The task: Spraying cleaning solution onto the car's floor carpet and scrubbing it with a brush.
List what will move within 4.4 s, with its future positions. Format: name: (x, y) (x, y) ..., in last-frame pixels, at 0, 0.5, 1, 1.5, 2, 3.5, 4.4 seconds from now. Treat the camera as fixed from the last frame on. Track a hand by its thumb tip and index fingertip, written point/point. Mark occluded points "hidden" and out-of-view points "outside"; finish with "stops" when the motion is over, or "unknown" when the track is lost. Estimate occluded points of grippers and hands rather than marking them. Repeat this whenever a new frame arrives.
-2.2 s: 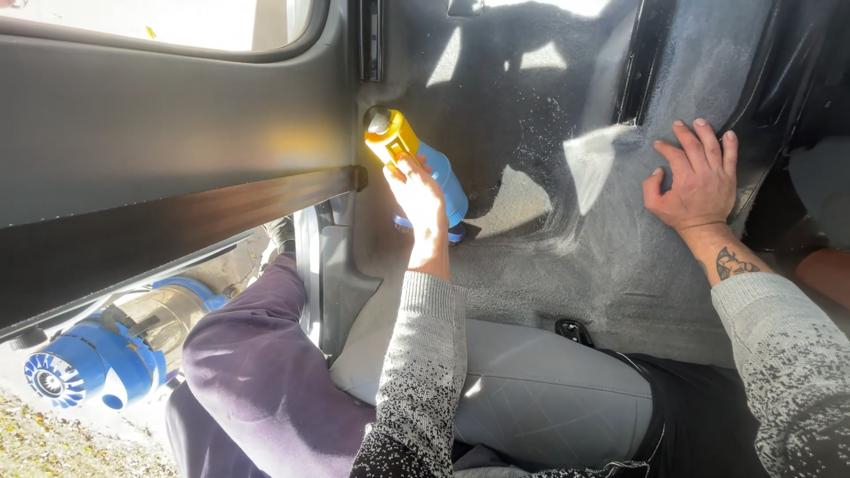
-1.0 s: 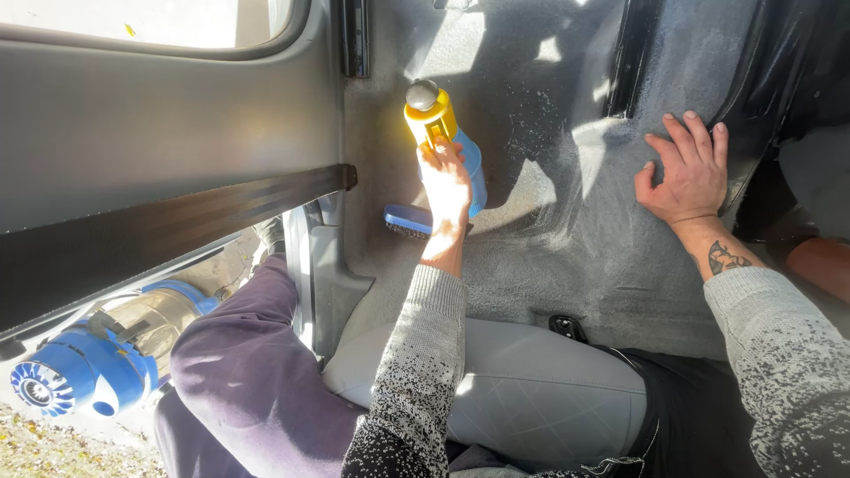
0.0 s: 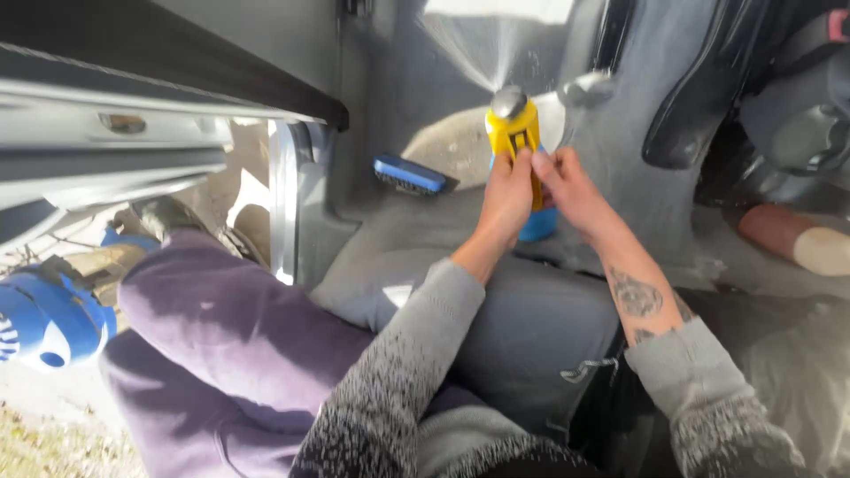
blue and yellow pump sprayer: (521, 159) (544, 156) (533, 151) (530, 149) (529, 152) (541, 154) (545, 143)
left hand: (522, 148)/(531, 151) (560, 147)/(543, 162) (493, 114)/(503, 118) (482, 102)/(498, 100) (484, 95)/(493, 100) (565, 66)/(546, 74) (552, 33)/(559, 45)
right hand: (538, 160)/(538, 162) (557, 140)/(531, 169) (556, 138)/(541, 171) (553, 148)/(543, 182) (552, 149)/(543, 183) (539, 161)/(540, 196) (534, 164)/(529, 196)

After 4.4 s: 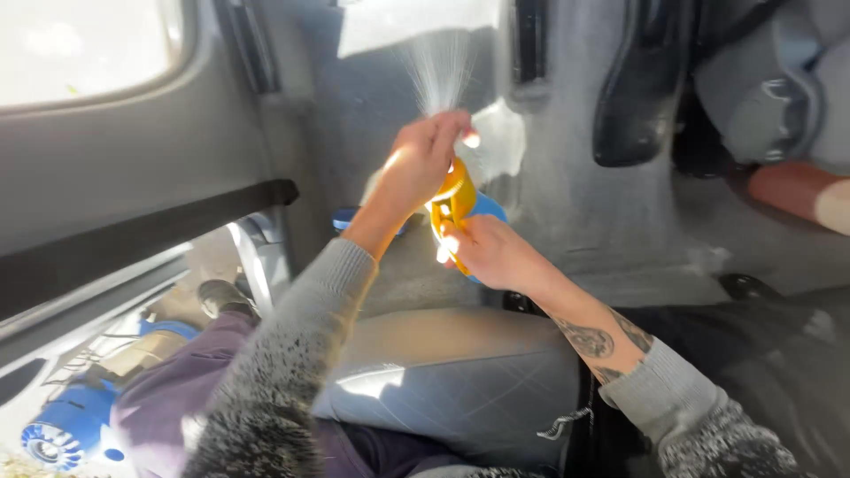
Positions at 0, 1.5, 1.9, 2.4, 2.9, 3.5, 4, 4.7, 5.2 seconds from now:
blue and yellow pump sprayer: (460, 207) (446, 213) (446, 211) (465, 200) (463, 180) (448, 212) (451, 212) (448, 227) (449, 237)
blue scrub brush with black bristles: (361, 220) (361, 220) (361, 220) (361, 220) (375, 220) (359, 250) (271, 262) (274, 243) (279, 242)
left hand: (441, 92)/(457, 98) (421, 78)/(420, 67) (428, 68)/(436, 73) (356, 186)/(355, 180) (395, 225)/(396, 215) (363, 267)/(353, 231) (288, 274)/(248, 248) (290, 253)/(250, 229) (295, 251)/(253, 227)
right hand: (448, 235)/(458, 261) (442, 239)/(451, 268) (449, 238)/(455, 271) (476, 203)/(470, 228) (495, 167)/(488, 149) (463, 199)/(449, 171) (462, 197)/(443, 176) (462, 214)/(438, 197) (459, 225)/(439, 207)

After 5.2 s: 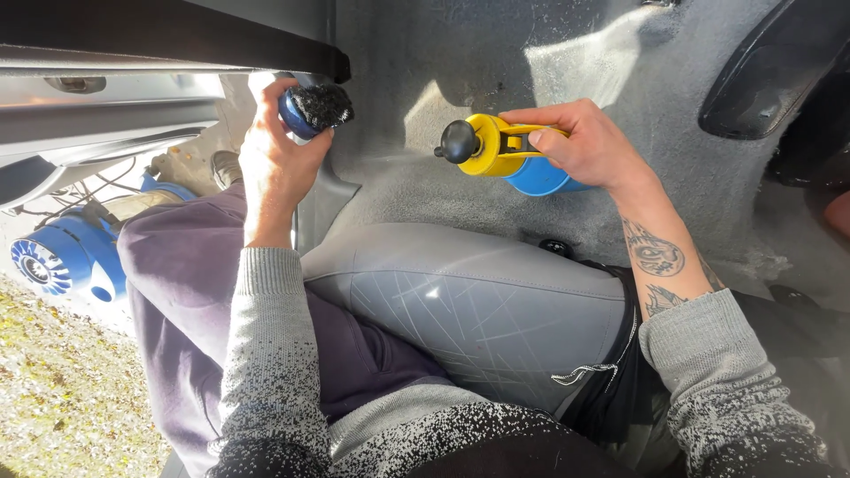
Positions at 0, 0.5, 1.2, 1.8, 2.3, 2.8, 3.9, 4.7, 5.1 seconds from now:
blue and yellow pump sprayer: (511, 153) (511, 158) (512, 138) (520, 125) (514, 155) (511, 138) (530, 101) (526, 104) (520, 116)
blue scrub brush with black bristles: (316, 109) (317, 110) (302, 97) (296, 96) (306, 101) (305, 100) (311, 104) (316, 106) (318, 106)
left hand: (331, 127)/(290, 82) (334, 129)/(296, 83) (316, 116)/(273, 75) (310, 114)/(263, 75) (317, 118)/(274, 79) (317, 120)/(274, 80) (321, 121)/(279, 82) (324, 123)/(285, 82) (326, 123)/(286, 82)
right hand: (532, 137)/(507, 116) (531, 148)/(504, 126) (539, 127)/(512, 103) (552, 113)/(526, 87) (533, 142)/(506, 122) (536, 128)/(509, 103) (559, 84)/(544, 52) (552, 88)/(537, 57) (543, 101)/(528, 70)

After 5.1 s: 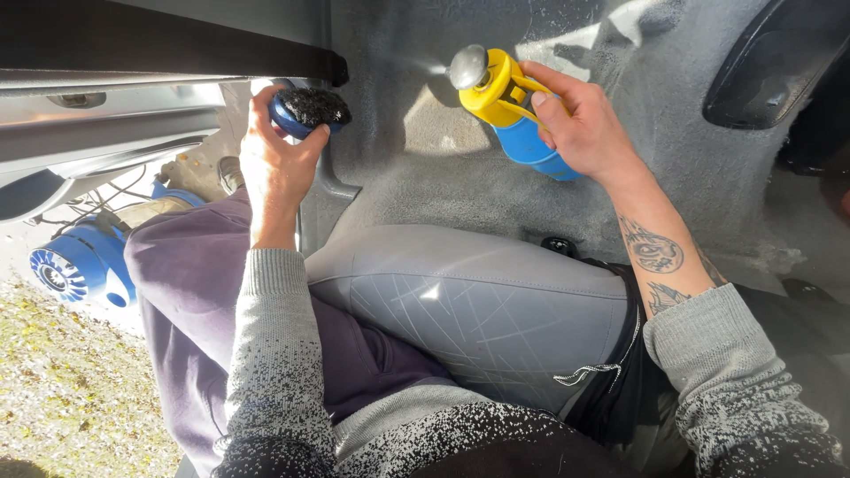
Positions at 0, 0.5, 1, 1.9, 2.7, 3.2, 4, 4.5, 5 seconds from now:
blue and yellow pump sprayer: (514, 113) (509, 103) (512, 97) (572, 134) (636, 128) (599, 137) (561, 147) (651, 106) (625, 113)
blue scrub brush with black bristles: (309, 112) (309, 110) (314, 113) (322, 120) (319, 135) stops
left hand: (322, 127)/(281, 89) (325, 127)/(282, 87) (325, 129)/(284, 89) (333, 131)/(279, 97) (334, 149)/(285, 113) stops
right hand: (536, 96)/(521, 66) (535, 94)/(520, 58) (537, 93)/(527, 53) (592, 100)/(568, 76) (678, 88)/(642, 56) (627, 77)/(596, 67) (580, 111)/(543, 92) (703, 46)/(696, 85) (679, 45)/(666, 91)

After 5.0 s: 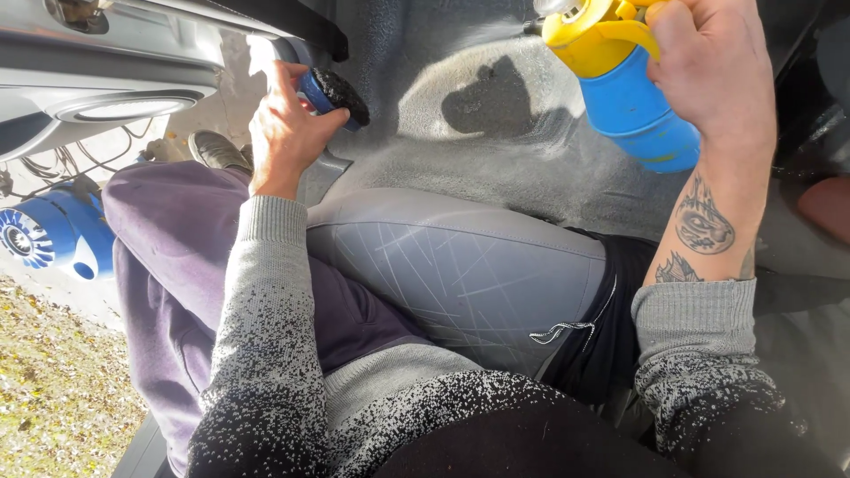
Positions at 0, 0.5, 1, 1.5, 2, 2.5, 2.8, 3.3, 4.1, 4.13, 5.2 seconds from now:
blue and yellow pump sprayer: (619, 74) (629, 75) (621, 77) (589, 87) (687, 132) (722, 124) (704, 150) (678, 141) (684, 134) (677, 131) (690, 91)
blue scrub brush with black bristles: (333, 97) (330, 114) (460, 298) (459, 326) stops
left hand: (345, 115)/(301, 72) (340, 126)/(300, 79) (412, 312)/(426, 244) (543, 44)/(507, 8) (672, 29)/(670, 10) (659, 64)/(657, 61) (680, 53)/(677, 62) (678, 38)/(656, 61) (625, 66)/(627, 58) (617, 72)/(622, 61) unknown
right hand: (668, 7)/(656, 54) outside/(664, 51) (666, 7)/(659, 46) (641, 44)/(617, 30) (744, 70)/(708, 38) (795, 79)/(744, 54) (776, 93)/(720, 70) (761, 102)/(700, 80) (742, 95)/(693, 79) (738, 95)/(688, 80) (766, 95)/(767, 86)

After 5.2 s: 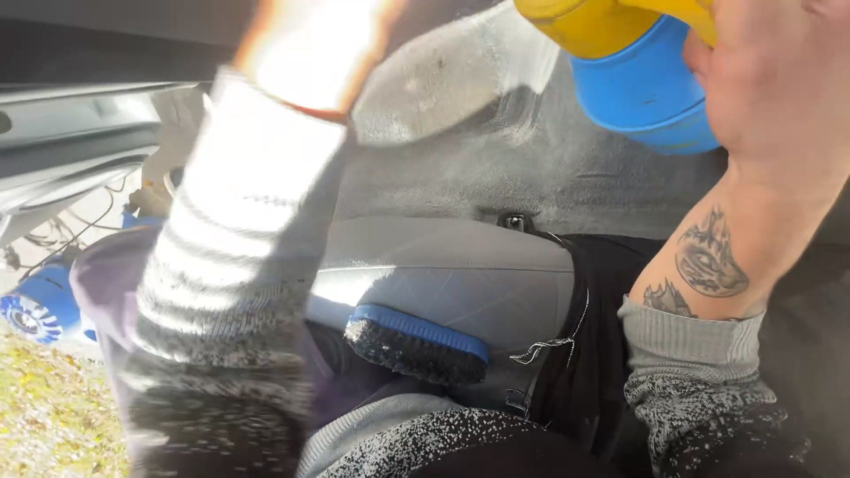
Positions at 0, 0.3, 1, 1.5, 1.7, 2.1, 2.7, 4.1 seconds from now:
blue and yellow pump sprayer: (632, 50) (674, 51) (728, 95) (763, 92) (725, 60) (788, 77) (793, 87) (683, 100)
right hand: (717, 42)/(716, 31) (761, 29)/(751, 43) (801, 13)/outside (845, 7)/outside outside outside outside (730, 42)/(686, 15)

